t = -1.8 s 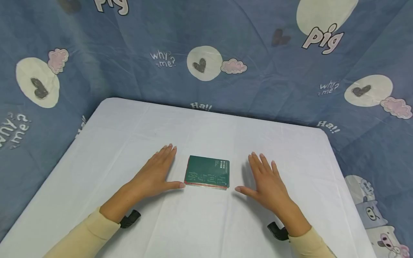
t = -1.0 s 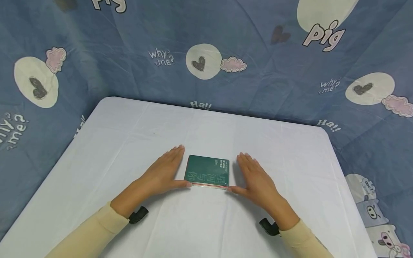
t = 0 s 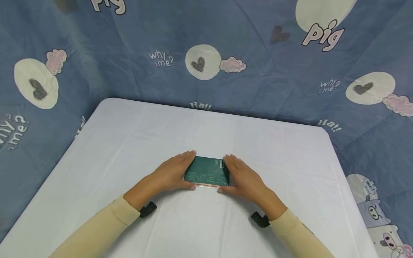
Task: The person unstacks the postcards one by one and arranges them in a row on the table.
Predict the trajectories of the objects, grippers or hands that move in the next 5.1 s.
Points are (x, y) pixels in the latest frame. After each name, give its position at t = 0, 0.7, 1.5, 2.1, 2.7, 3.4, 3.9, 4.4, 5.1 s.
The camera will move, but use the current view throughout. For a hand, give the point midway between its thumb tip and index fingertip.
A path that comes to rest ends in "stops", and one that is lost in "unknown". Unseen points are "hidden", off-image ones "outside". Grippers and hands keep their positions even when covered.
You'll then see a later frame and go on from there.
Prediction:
dark green postcard with small text and line drawings: (206, 171) (207, 171) (210, 168) (219, 158) (221, 146) (217, 133) (216, 128) (214, 126) (214, 125)
left hand: (190, 169) (189, 169) (194, 165) (203, 155) unknown
right hand: (216, 173) (215, 173) (219, 169) (229, 159) (229, 148) (225, 136) (223, 131) (220, 129) unknown

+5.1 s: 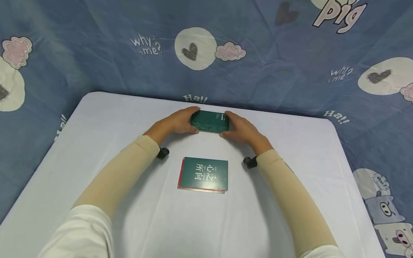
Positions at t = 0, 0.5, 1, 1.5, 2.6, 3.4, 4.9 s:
left hand: (194, 120) (193, 120) (194, 120) (197, 121) (203, 134) (201, 142) (197, 156)

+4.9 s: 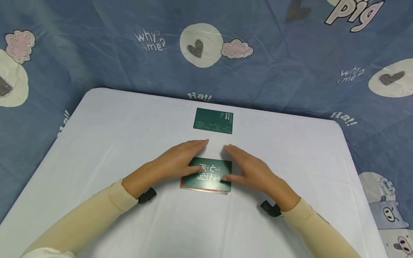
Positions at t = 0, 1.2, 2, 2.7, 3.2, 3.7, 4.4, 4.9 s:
left hand: (200, 155) (196, 167) (193, 173) (193, 172) unknown

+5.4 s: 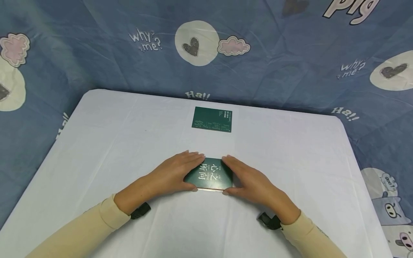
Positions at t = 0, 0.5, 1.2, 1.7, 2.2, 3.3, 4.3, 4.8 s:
green postcard with large white Chinese characters: (208, 173) (212, 172) (214, 172) (214, 172) (218, 170) (224, 166) (233, 162) (238, 160)
left hand: (195, 173) (198, 172) (200, 173) (201, 172) (204, 169) (210, 165) (220, 161) (223, 159)

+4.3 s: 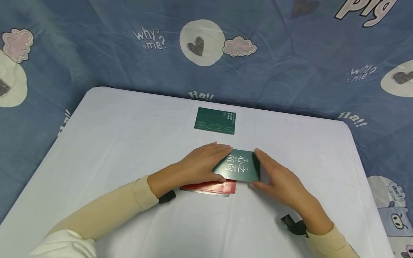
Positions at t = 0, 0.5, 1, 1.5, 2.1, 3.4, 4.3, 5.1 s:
green postcard with large white Chinese characters: (236, 166) (241, 163) (247, 161) (253, 159) (258, 154) (266, 134) (268, 130) (268, 130)
left hand: (222, 164) (226, 162) (232, 159) (236, 157) (242, 152) (251, 132) (254, 128) (254, 127)
right hand: (247, 167) (251, 165) (257, 163) (263, 161) (267, 156) (272, 136) (274, 131) (273, 131)

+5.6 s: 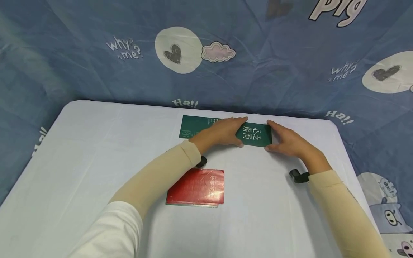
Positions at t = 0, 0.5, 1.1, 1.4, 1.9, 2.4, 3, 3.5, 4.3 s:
left hand: (239, 131) (239, 130) (236, 131) (233, 135) (215, 148) (200, 165) (184, 181) (177, 184) (177, 185)
right hand: (260, 134) (258, 134) (251, 137) (246, 141) (232, 159) (223, 175) (212, 186) (210, 188) (209, 188)

